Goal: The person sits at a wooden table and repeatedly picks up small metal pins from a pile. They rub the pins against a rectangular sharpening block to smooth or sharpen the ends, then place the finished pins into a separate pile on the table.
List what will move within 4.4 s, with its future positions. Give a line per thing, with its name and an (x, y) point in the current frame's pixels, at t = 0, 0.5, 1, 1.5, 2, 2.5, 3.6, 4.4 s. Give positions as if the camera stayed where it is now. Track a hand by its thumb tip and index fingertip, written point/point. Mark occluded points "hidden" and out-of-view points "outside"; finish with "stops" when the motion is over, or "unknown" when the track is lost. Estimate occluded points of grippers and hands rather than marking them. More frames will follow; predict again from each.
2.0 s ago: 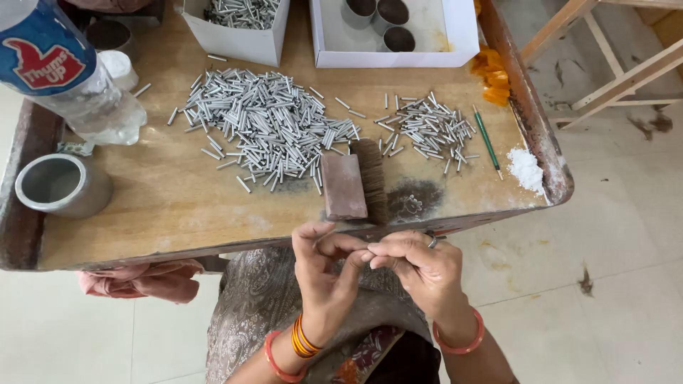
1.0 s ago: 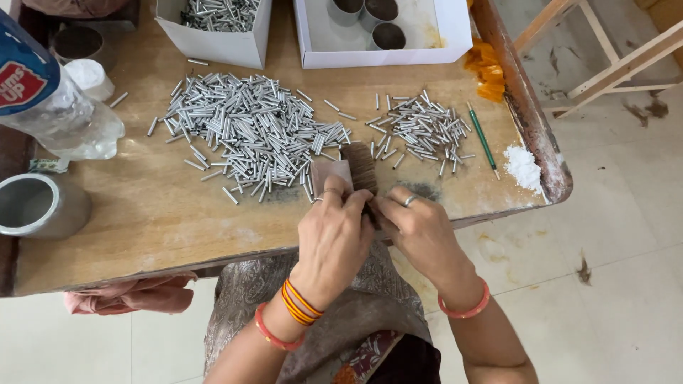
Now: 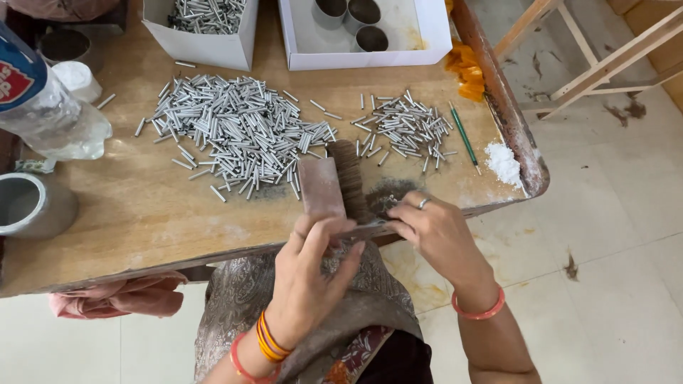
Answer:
small silver metal pin: hidden hidden hidden (272, 202) (356, 252) (359, 252) (350, 257) hidden
left hand: (355, 251)/(346, 221) (366, 254)/(344, 217) (323, 238)/(316, 220) (269, 206)/(263, 200) (350, 258)/(344, 239) (349, 255)/(313, 234) (345, 260)/(305, 231) (339, 225)/(347, 204)
right hand: (391, 226)/(394, 217) (370, 272)/(379, 254) (378, 232)/(377, 227) (391, 208)/(390, 206) (373, 247)/(370, 244) (370, 249)/(373, 246) (363, 260)/(356, 253) (370, 226)/(366, 211)

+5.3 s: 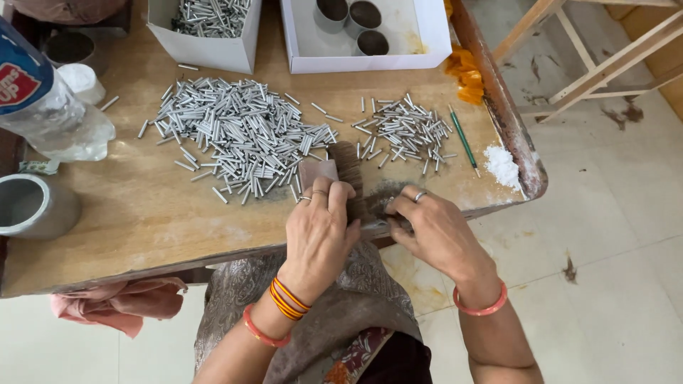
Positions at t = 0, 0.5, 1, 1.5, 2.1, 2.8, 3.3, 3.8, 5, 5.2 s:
small silver metal pin: hidden hidden hidden hidden (354, 237) (357, 251) (349, 255) (344, 260) hidden hidden
left hand: (357, 228)/(351, 193) (382, 268)/(362, 217) (350, 256)/(338, 227) (279, 179)/(278, 181) (338, 242)/(337, 234) (342, 251)/(312, 238) (340, 256)/(301, 238) (338, 261)/(300, 241) (353, 222)/(337, 189) (351, 208)/(352, 185)
right hand: (392, 224)/(394, 212) (383, 263)/(385, 246) (362, 267)/(365, 257) (390, 205)/(389, 204) (376, 240)/(374, 237) (366, 256)/(364, 245) (357, 259)/(358, 253) (354, 268)/(352, 259) (393, 199)/(390, 161) (372, 207)/(367, 190)

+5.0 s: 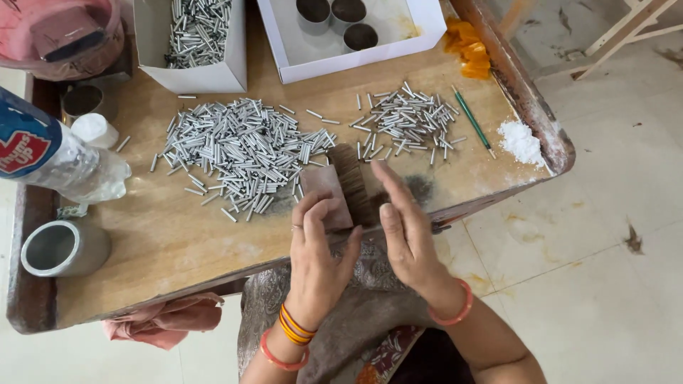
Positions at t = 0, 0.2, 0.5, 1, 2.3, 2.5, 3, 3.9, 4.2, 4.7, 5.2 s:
small silver metal pin: hidden hidden hidden hidden hidden (268, 205) (364, 249) (357, 255) (356, 257) (354, 252) (374, 171)
left hand: (352, 230)/(329, 201) (348, 217)/(346, 194) (353, 211)/(351, 187) (356, 221)/(344, 192) (343, 261)/(332, 240) (265, 207)/(262, 202) (350, 260)/(345, 250) (341, 258)/(304, 249) (342, 265)/(297, 247) (337, 258)/(308, 245) (322, 237)/(312, 219)
right hand: (385, 205)/(379, 167) (369, 213)/(362, 197) (362, 205)/(363, 193) (393, 217)/(391, 206) (370, 256)/(369, 254) (395, 205)/(394, 204) (377, 248)/(375, 242) (357, 264)/(354, 255) (360, 266)/(358, 257) (358, 252)/(356, 244) (461, 310)/(491, 251)

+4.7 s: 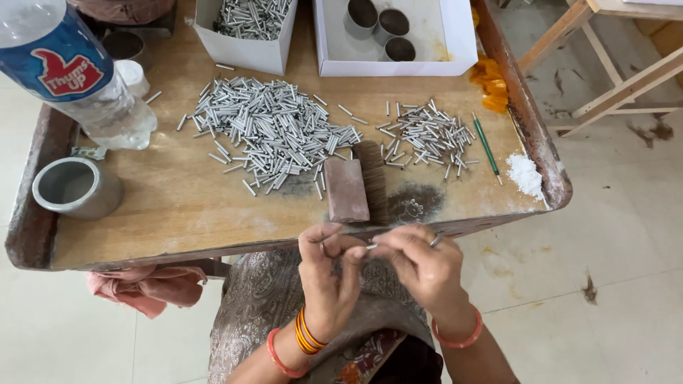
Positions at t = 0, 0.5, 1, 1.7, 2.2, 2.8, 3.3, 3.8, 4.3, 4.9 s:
small silver metal pin: (370, 246) (407, 172) stops
left hand: (360, 247)/(336, 229) (352, 224)/(348, 203) (351, 219)/(348, 201) (349, 220)/(347, 202) (350, 218)/(348, 200) (350, 218)/(348, 199) (371, 225)/(367, 185) (377, 221)/(379, 196) (382, 214)/(380, 202) (384, 238)/(375, 207)
right hand: (382, 244)/(383, 236) (494, 303)/(532, 252) (505, 339)/(519, 309) (590, 349)/(588, 311) (589, 361)/(577, 319) (572, 357)/(548, 290) (433, 208)/(417, 166) (392, 217)/(388, 204) (387, 215)/(392, 206) (414, 229)/(417, 213)

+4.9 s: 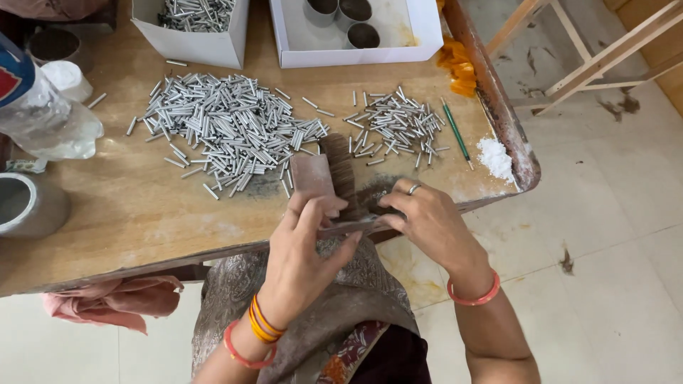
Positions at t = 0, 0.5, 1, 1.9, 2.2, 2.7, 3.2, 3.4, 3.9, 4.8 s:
small silver metal pin: hidden hidden hidden (351, 249) (354, 249) (349, 250) (343, 255) (338, 256) (337, 266) (348, 245)
left hand: (351, 237)/(338, 206) (365, 253)/(343, 215) (340, 263)/(335, 235) (346, 253)/(331, 226) (347, 254)/(310, 219) (336, 247)/(299, 226) (331, 255)/(291, 228) (329, 256)/(290, 230) (332, 262)/(292, 244) (332, 250)/(304, 233)
right hand: (384, 223)/(386, 206) (371, 260)/(376, 255) (355, 259)/(357, 252) (370, 247)/(368, 242) (364, 246)/(365, 242) (356, 256)/(359, 237) (347, 267)/(344, 241) (346, 266)/(349, 245) (347, 273)/(344, 263) (359, 244)/(359, 233)

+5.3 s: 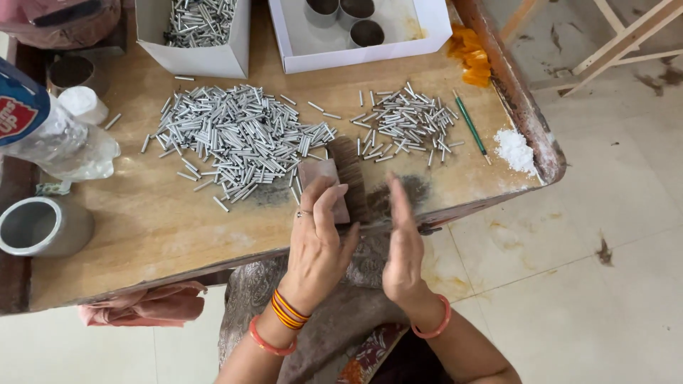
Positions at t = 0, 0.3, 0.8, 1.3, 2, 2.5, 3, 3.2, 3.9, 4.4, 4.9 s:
small silver metal pin: hidden hidden hidden hidden hidden hidden hidden (259, 201) (356, 253) (359, 255) (347, 256)
left hand: (351, 226)/(340, 184) (342, 229)/(335, 192) (356, 219)/(354, 204) (358, 224)/(354, 206) (366, 265)/(345, 220) (341, 262)/(329, 236) (274, 191)/(269, 192) (269, 207)/(261, 200) (347, 260)/(340, 243) (349, 259)/(312, 244) (339, 258)/(303, 248)
right hand: (387, 230)/(382, 185) (387, 212)/(379, 181) (367, 222)/(364, 205) (397, 216)/(395, 208) (373, 263)/(373, 253) (350, 269)/(353, 260) (393, 207)/(393, 206) (388, 211)/(390, 207) (374, 252)/(371, 249) (371, 252)/(374, 248) (356, 264)/(356, 253)

